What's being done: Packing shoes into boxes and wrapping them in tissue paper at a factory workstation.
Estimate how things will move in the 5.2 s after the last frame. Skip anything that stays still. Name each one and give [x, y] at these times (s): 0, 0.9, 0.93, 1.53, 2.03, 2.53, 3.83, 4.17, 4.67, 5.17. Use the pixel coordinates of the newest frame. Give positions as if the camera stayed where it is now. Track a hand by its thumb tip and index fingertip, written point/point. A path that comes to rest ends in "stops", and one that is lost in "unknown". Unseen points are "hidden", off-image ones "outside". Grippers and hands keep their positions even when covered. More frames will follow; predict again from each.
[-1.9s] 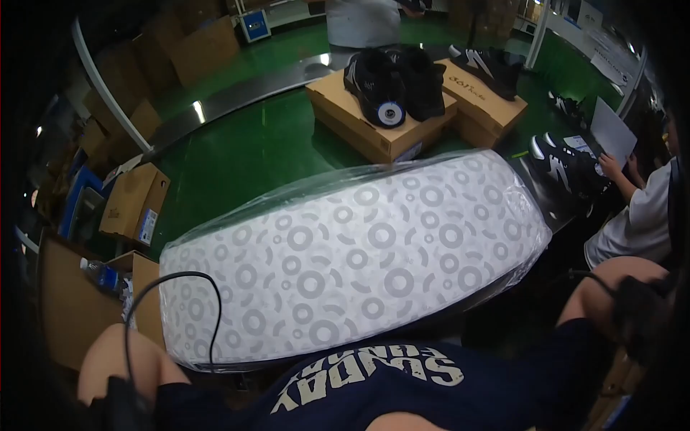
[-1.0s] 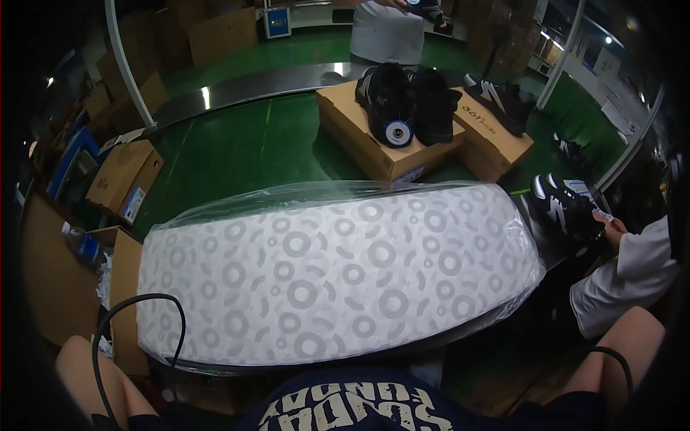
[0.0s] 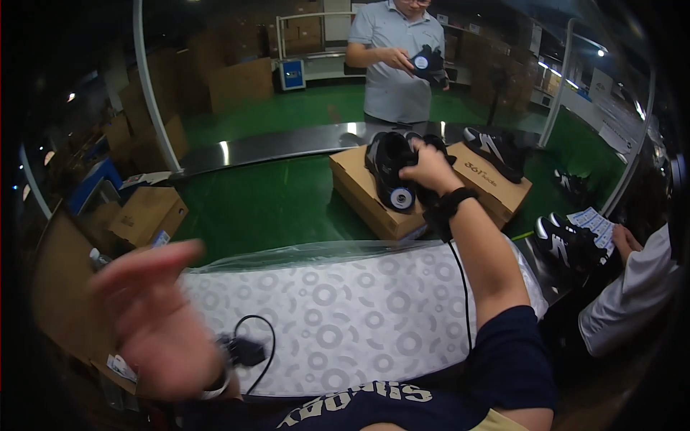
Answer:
black sneaker with round tag: [390, 169] [361, 304] [361, 303] [353, 337] hidden hidden hidden hidden hidden hidden
black and silver sneaker: [437, 156] [437, 156] [437, 156] [437, 156] [437, 156] [444, 193] [424, 302] [424, 302] hidden hidden
patterned tissue paper sheet: [361, 318] [361, 318] [361, 318] [300, 262] [395, 312] [397, 312] [402, 315] [414, 293] stops
brown 361 kids shoebox: [383, 194] [383, 194] [383, 194] [383, 194] [383, 194] [383, 194] [383, 194] [383, 194] [360, 184] [351, 187]
left hand: [219, 272]/[230, 218] [213, 349]/[193, 336] [216, 355]/[194, 340] [336, 292]/[331, 256] [369, 327]/[375, 294] [369, 326]/[380, 293] [397, 243]/[387, 231] [374, 243]/[360, 225] [324, 203]/[327, 216] [318, 194]/[328, 201]
right hand: [408, 162]/[418, 141] [357, 245]/[360, 238] [357, 245]/[360, 239] [296, 212]/[309, 200] [437, 197]/[454, 174] [467, 191]/[463, 177] [464, 294]/[463, 288] [494, 233]/[504, 208] [390, 209]/[388, 178] [389, 203]/[398, 173]

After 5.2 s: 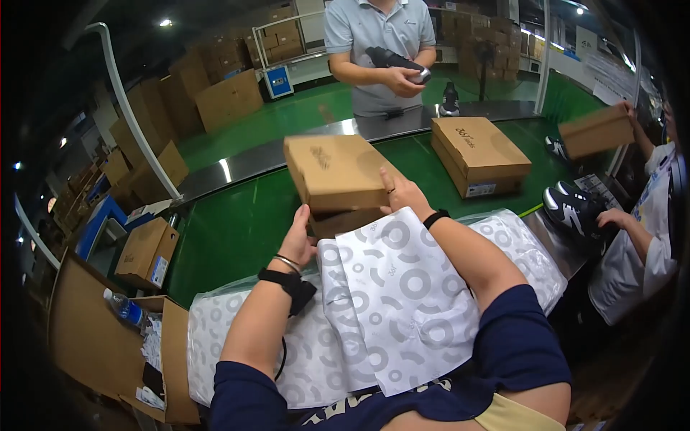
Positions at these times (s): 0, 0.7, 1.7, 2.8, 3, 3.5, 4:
patterned tissue paper sheet: [397, 300] [397, 306] [330, 181] [330, 181] [330, 181] [330, 181] hidden
brown 361 kids shoebox: [343, 189] [346, 205] [328, 200] [337, 198] [337, 198] [337, 198] [323, 192]
left hand: [309, 201]/[322, 205] [363, 331]/[330, 299] [222, 231]/[223, 217] [130, 323]/[128, 322] [140, 326]/[140, 325] [276, 205]/[252, 187] [272, 202]/[268, 195]
right hand: [388, 197]/[391, 165] [472, 321]/[454, 291] [343, 249]/[335, 224] [401, 229]/[399, 228] [413, 225]/[410, 227] [399, 220]/[408, 207] [360, 229]/[348, 194]

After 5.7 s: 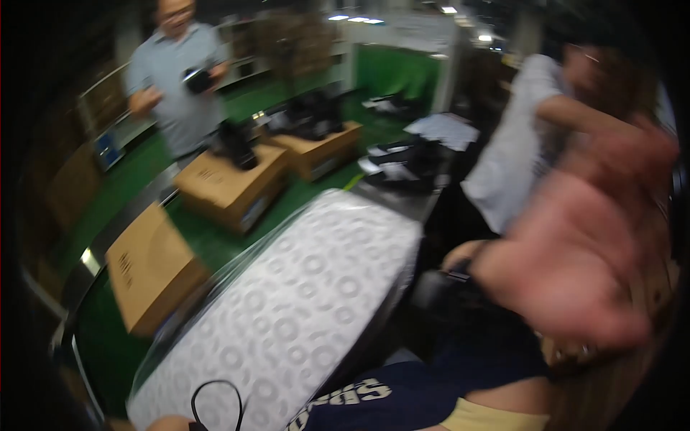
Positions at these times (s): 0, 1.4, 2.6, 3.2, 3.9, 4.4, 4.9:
black sneaker with round tag: [196, 80] [196, 80] [174, 196] [228, 352] [237, 350] hidden hidden
black and silver sneaker: [236, 144] [236, 144] [236, 144] [236, 144] [236, 144] [236, 144] [212, 162]
patterned tissue paper sheet: [291, 312] [291, 312] [291, 312] [291, 312] [196, 417] [271, 313] [265, 328]
left hand: [76, 314]/[77, 277] [425, 297]/[438, 310] [185, 301]/[156, 267] outside outside [232, 343]/[202, 298] [258, 343]/[245, 313]
right hand: [616, 316]/[624, 119] [292, 54]/[298, 62] [202, 161]/[198, 149] [199, 292]/[197, 281] [196, 285]/[187, 261] [276, 242]/[269, 241] [205, 164]/[214, 142]

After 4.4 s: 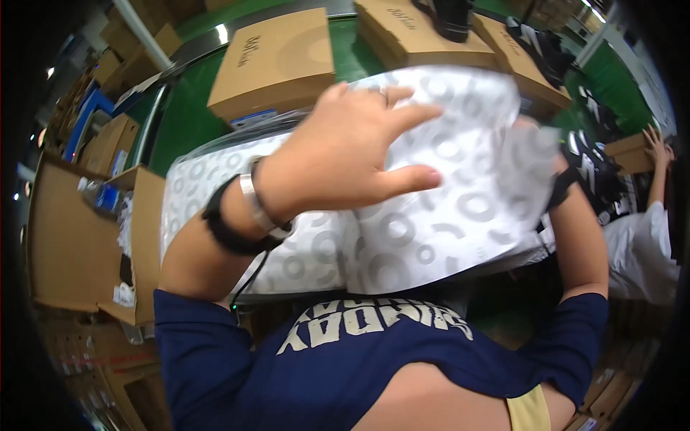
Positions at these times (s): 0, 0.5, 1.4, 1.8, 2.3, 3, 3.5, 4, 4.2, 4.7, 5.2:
black and silver sneaker: [447, 15] [443, 16] [455, 194] stops
patterned tissue paper sheet: [437, 183] [411, 193] [383, 210] [382, 196] [431, 177] [431, 177] [431, 177] [429, 189] [419, 168] [360, 31] [355, 15]
brown 361 kids shoebox: [423, 38] [423, 38] [423, 38] [423, 38] [423, 38] [372, 37] [361, 22] stops
left hand: [423, 185]/[424, 112] [402, 199]/[409, 161] [392, 175]/[398, 133] unknown
right hand: [503, 131]/[491, 123] [450, 10]/[467, 2] [539, 207]/[540, 200] [551, 184]/[553, 180] [584, 86]/[579, 64] [422, 54]/[444, 13] [494, 68]/[484, 73] [477, 219]/[463, 182] [481, 197]/[463, 150] [358, 69]/[368, 63] [385, 95]/[385, 84]

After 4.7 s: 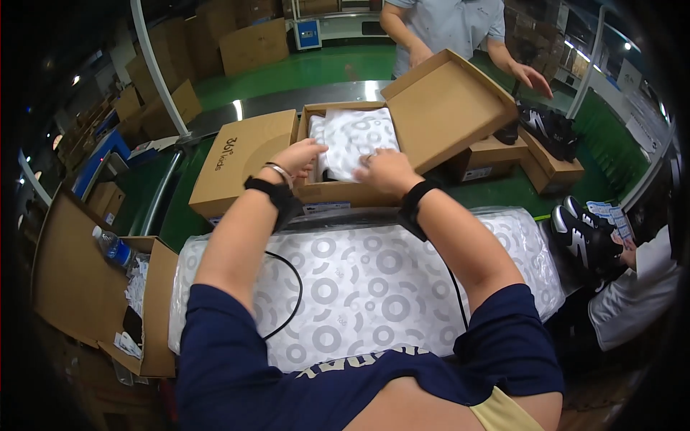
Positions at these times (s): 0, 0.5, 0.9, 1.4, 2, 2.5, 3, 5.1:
patterned tissue paper sheet: [359, 140] [357, 69] stops
brown 361 kids shoebox: [244, 164] [244, 164] [244, 164] [244, 164] [244, 164] [244, 164] [242, 159] [213, 173]
brown 361 kids shoebox: [550, 165] [550, 165] [550, 165] [550, 165] [550, 165] [550, 165] [550, 165] [530, 153]
small white packet: hidden hidden hidden [261, 106] [302, 139] [331, 156] hidden hidden
left hand: [325, 142]/[324, 142] [141, 267]/[136, 266] [129, 270]/[129, 270] [246, 103]/[256, 96] [298, 140]/[304, 142] [303, 149]/[295, 121] [292, 156]/[282, 128] unknown
right hand: [359, 171]/[369, 164] [381, 199]/[382, 188] [391, 194]/[392, 188] [412, 197]/[421, 198] [413, 198]/[420, 203] [414, 199]/[420, 203] [414, 200]/[420, 204] [522, 157]/[528, 166]

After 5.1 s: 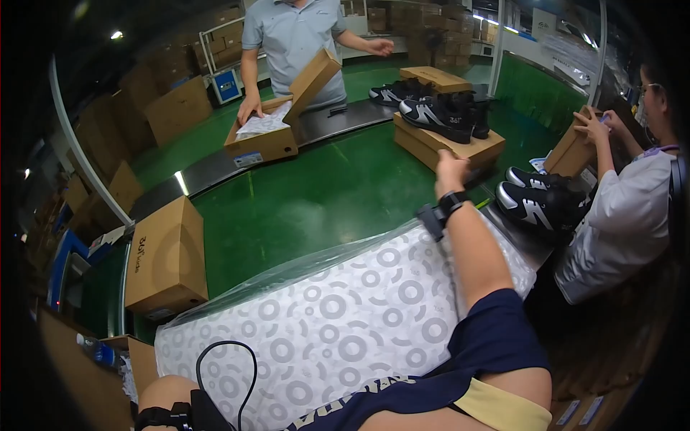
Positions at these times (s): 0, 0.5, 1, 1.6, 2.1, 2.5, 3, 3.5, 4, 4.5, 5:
black sneaker with round tag: [437, 119] [413, 125] [357, 158] [263, 366] [294, 348] [301, 348] hidden hidden hidden hidden hidden
black and silver sneaker: [472, 113] [453, 124] [403, 128] [403, 128] [403, 128] [403, 128] [403, 128] [385, 150] [385, 322] [385, 322] hidden
patterned tissue paper sheet: [345, 323] [345, 323] [345, 323] [345, 323] [345, 323] [292, 352] [379, 307] [372, 312] [329, 327] [338, 326] [347, 317]
brown 361 kids shoebox: [447, 148] [435, 162] [367, 190] stops
right hand: [444, 153]/[454, 158] [414, 169]/[443, 178] [386, 140]/[383, 124] [292, 272]/[295, 255] [310, 278]/[314, 262] [282, 276]/[299, 227] [431, 236]/[424, 227] [385, 171]/[396, 157] [460, 306]/[457, 292] [496, 276]/[498, 269] [405, 419]/[394, 426]

